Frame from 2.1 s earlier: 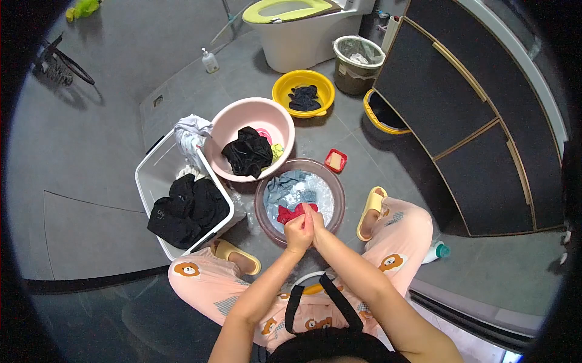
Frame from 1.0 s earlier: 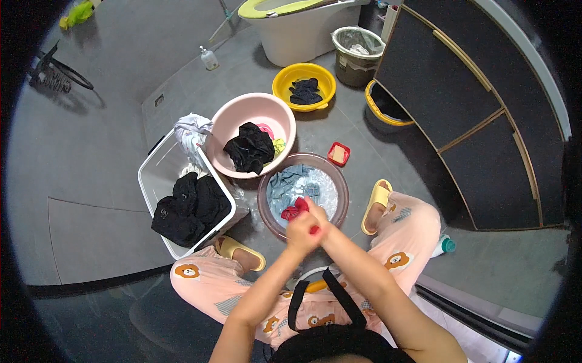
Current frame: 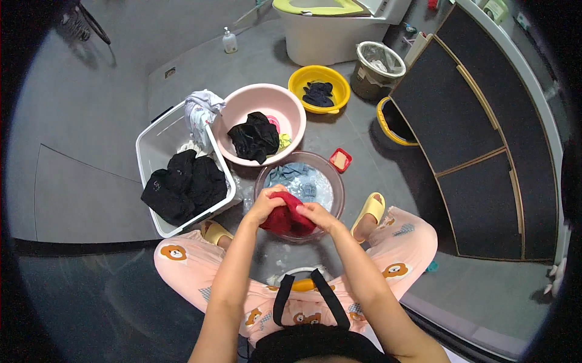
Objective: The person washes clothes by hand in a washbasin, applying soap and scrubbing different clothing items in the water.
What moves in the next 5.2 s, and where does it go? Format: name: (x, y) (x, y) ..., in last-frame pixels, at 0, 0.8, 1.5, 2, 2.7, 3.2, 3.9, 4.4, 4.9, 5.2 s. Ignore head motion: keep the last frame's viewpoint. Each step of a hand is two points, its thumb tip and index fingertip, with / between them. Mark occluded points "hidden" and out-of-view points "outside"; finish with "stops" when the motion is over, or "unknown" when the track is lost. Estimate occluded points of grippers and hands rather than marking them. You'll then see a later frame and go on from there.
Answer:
red garment: (286, 217) (265, 215) (302, 211) (294, 193) (305, 187) (316, 185) (332, 197) (337, 196) (332, 194) (300, 190)
beige soap bar: (340, 161) (340, 161) (340, 161) (340, 161) (340, 161) (340, 161) (340, 161) (335, 162) (329, 163) (321, 196)
left hand: (284, 203)/(288, 198) (296, 191)/(294, 196) (290, 173)/(287, 182) (315, 218)/(300, 207) (278, 207)/(273, 204) (292, 192)/(289, 192) (339, 163)/(337, 162) (338, 164)/(334, 157) (324, 173)/(321, 166) (318, 212)/(315, 199)
right hand: (295, 208)/(291, 211) (295, 194)/(288, 198) (319, 190)/(315, 193) (323, 184)/(316, 185) (350, 177)/(343, 176) (333, 193)/(332, 191) (345, 198)/(337, 189) (355, 196)/(344, 187) (341, 190)/(331, 183) (331, 186)/(316, 186)

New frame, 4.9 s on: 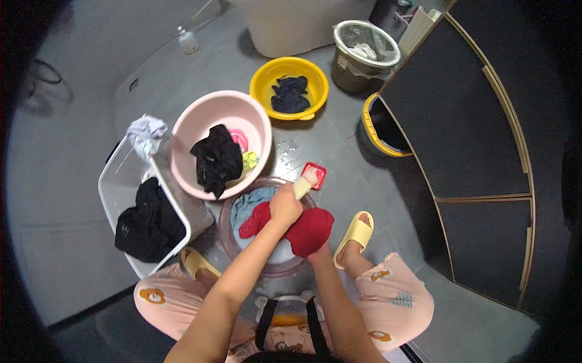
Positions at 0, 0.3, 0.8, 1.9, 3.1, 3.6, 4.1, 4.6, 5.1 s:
red garment: (305, 231) (267, 227) (264, 249) (256, 238) (259, 245) (260, 247) (260, 235) (268, 243) (266, 243)
beige soap bar: (302, 187) (292, 233) hidden hidden hidden (279, 262) hidden hidden hidden
left hand: (296, 201)/(292, 193) (288, 254)/(285, 237) (255, 246)/(276, 238) (269, 250)/(268, 235) (262, 245)/(265, 244) (234, 240)/(242, 235) (275, 270)/(264, 250) (259, 247)/(271, 246) (281, 272)/(280, 254)
right hand: (315, 225)/(303, 215) (303, 222)/(285, 221) (291, 238)/(273, 236) (273, 252)/(259, 247) (249, 278)/(250, 264) (276, 263)/(274, 242) (276, 244)/(265, 243) (267, 266)/(266, 253) (286, 241)/(269, 239)

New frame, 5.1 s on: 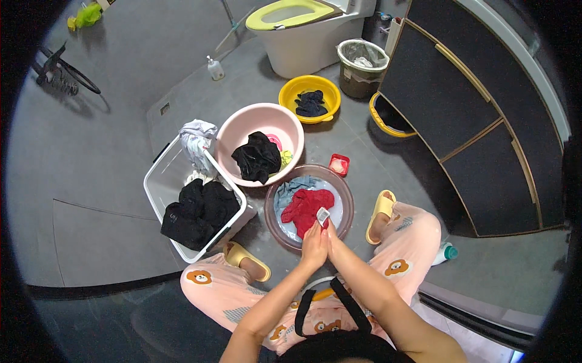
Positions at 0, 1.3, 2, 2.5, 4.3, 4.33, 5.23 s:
left hand: (322, 230)/(318, 215) (314, 218)/(305, 205) (302, 210)/(300, 213) (307, 217)/(313, 225) (312, 216)/(311, 220) (314, 218)/(313, 221) (300, 213)/(300, 208)
right hand: (321, 206)/(306, 209) (319, 209)/(302, 212) (308, 219)/(296, 222) (325, 204)/(311, 206) (316, 211)/(307, 215) (315, 210)/(306, 215) (318, 201)/(300, 207)

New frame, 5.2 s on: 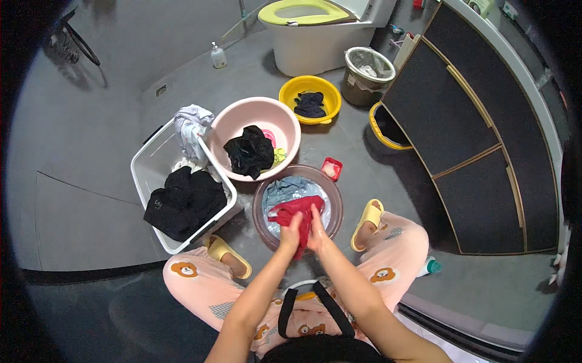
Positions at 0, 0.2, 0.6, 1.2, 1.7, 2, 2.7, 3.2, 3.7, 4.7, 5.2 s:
red garment: (301, 215) (306, 218) (299, 215) (298, 215) (297, 215) (293, 218) (294, 213) (290, 210) (291, 212) (298, 198) (293, 203)
beige soap bar: hidden hidden hidden hidden hidden hidden (303, 224) (299, 215) (306, 210) (325, 205) (337, 183)
left hand: (295, 214)/(295, 209) (320, 229)/(316, 221) (292, 208)/(294, 206) (306, 223)/(308, 214) (301, 216)/(296, 213) (279, 209)/(290, 209) (291, 208)/(293, 217) (280, 200)/(290, 206) (308, 211)/(310, 217) (285, 195)/(300, 190) (273, 199)/(283, 198)
right hand: (313, 204)/(294, 208) (315, 207)/(297, 208) (305, 213)/(297, 214) (319, 203)/(308, 207) (312, 216)/(297, 219) (298, 227)/(298, 217) (310, 216)/(303, 214) (300, 215)/(301, 213) (316, 207)/(312, 213) (336, 182)/(315, 186) (333, 171)/(330, 174)

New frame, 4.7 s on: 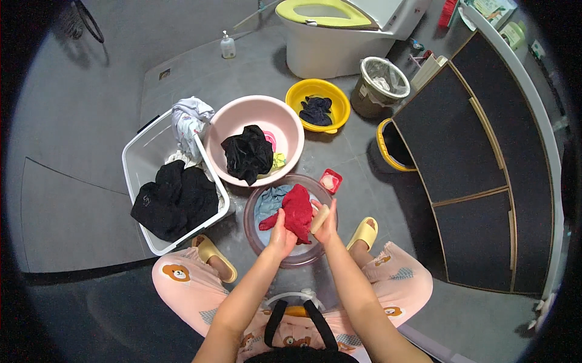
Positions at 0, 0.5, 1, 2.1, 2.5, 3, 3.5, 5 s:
red garment: (294, 212) (286, 215) (291, 216) (297, 217) (294, 227) (294, 220) (290, 228) (298, 226)
beige soap bar: (319, 219) (334, 194) (330, 175) (333, 180) stops
left hand: (280, 208)/(297, 204) (267, 209)/(277, 208) (282, 220)/(281, 215) (267, 215)/(266, 201) (320, 246)/(317, 241) (310, 224)/(305, 226) (284, 223)/(280, 226) (319, 242)/(306, 240)
right hand: (334, 198)/(312, 200) (331, 184)/(327, 186) (331, 178)/(328, 178) (325, 195)/(316, 193) (305, 204)/(296, 212) (302, 211)/(294, 216) (312, 207)/(299, 208) (299, 209)/(289, 218)

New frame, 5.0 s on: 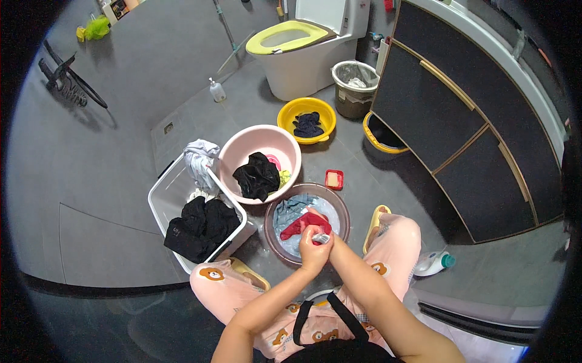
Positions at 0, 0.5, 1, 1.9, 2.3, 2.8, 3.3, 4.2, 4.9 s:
red garment: (306, 225) (307, 220) (301, 231) (307, 224) (297, 235) (293, 228) (297, 232) (303, 224) (299, 227)
left hand: (323, 231)/(312, 232) (302, 227)/(293, 228) (304, 237)/(301, 222) (298, 223)/(296, 228) (287, 219)/(286, 225) (279, 219)/(275, 211) (287, 217)/(286, 224) (292, 222)/(300, 221) (282, 222)/(279, 224)
right hand: (306, 213)/(299, 222) (301, 216)/(299, 220) (305, 207)/(302, 210) (300, 217)/(295, 222) (301, 216)/(294, 220) (309, 215)/(302, 216) (295, 221)/(289, 225) (315, 207)/(303, 208) (293, 230)/(290, 222)

